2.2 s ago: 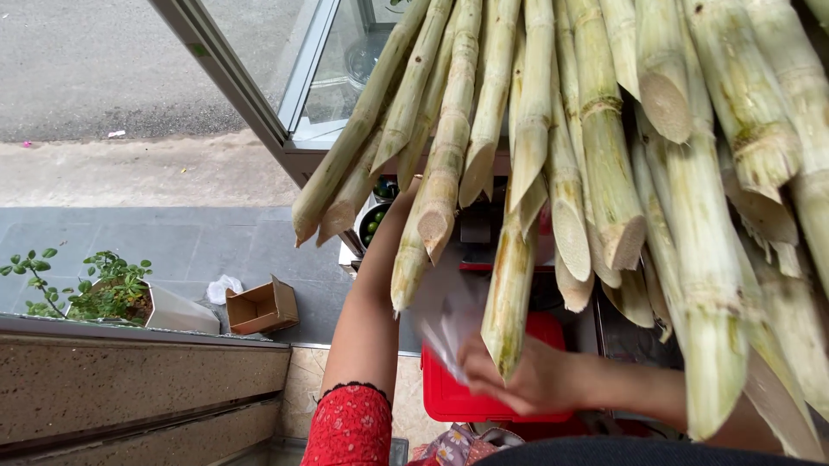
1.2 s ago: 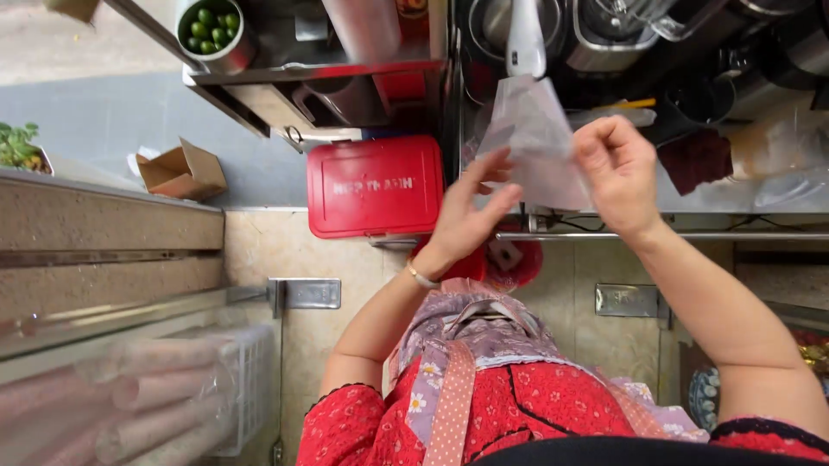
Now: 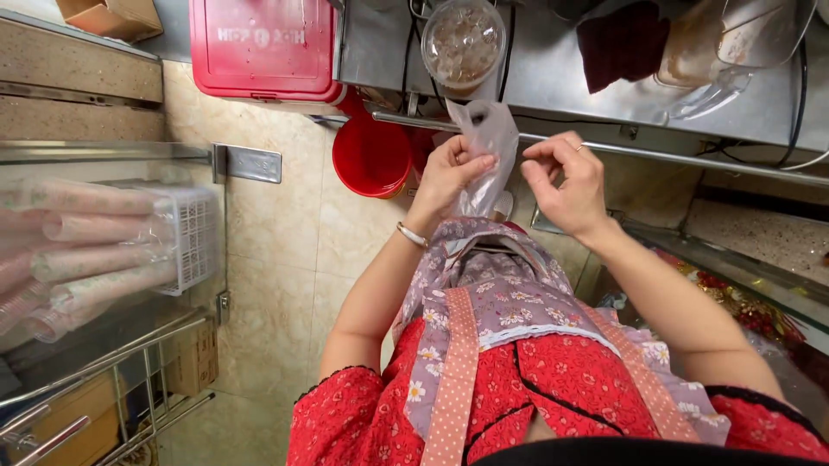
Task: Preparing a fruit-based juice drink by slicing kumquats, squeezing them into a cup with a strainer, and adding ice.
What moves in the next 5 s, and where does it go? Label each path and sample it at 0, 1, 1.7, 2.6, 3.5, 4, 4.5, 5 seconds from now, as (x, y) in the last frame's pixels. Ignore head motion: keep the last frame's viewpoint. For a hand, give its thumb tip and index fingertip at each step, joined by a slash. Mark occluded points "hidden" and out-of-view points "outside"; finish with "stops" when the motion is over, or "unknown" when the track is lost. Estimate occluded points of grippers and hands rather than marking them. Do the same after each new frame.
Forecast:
clear plastic bag: (487, 149) (479, 135) (440, 172) (530, 51) (559, 59) (597, 39) (616, 31) (582, 26)
lidded plastic cup of iced drink: (462, 43) (462, 43) (459, 36) (573, 8) (577, 41) (577, 27) stops
left hand: (491, 157)/(488, 148) (413, 142)/(414, 141) (416, 186)/(411, 154) (522, 83)/(517, 12) (532, 70)/outside (536, 49)/outside (536, 41)/outside outside
right hand: (526, 171)/(525, 158) (516, 137)/(512, 107) (459, 89)/outside (570, 59)/outside (629, 18)/(626, 24) outside outside outside

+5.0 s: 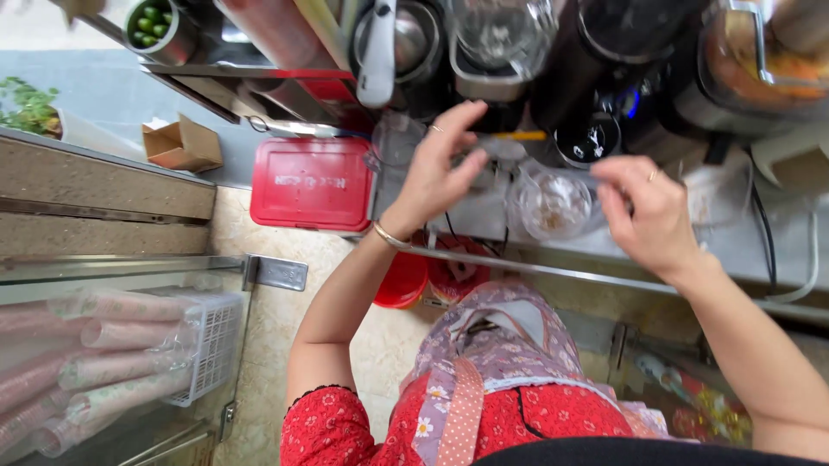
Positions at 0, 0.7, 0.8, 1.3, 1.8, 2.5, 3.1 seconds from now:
left hand: (480, 157)/(478, 104) outside outside outside (465, 243)/(465, 229) (494, 237)/(492, 210) (504, 232)/(501, 220)
right hand: (609, 186)/(604, 171) (575, 131)/(563, 121) (575, 129)/(563, 119) (563, 141)/(552, 132) (487, 206)/(488, 174) (537, 238)/(536, 222) (562, 211)/(595, 198)

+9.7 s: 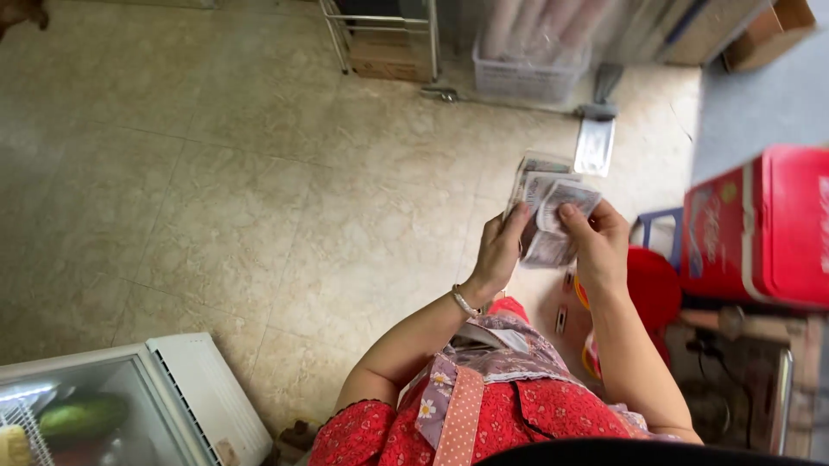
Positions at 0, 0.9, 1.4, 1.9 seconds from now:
stack of banknotes: (551, 214) outside outside outside
left hand: (526, 209)/(540, 215) outside outside outside
right hand: (571, 202)/(569, 192) outside outside outside

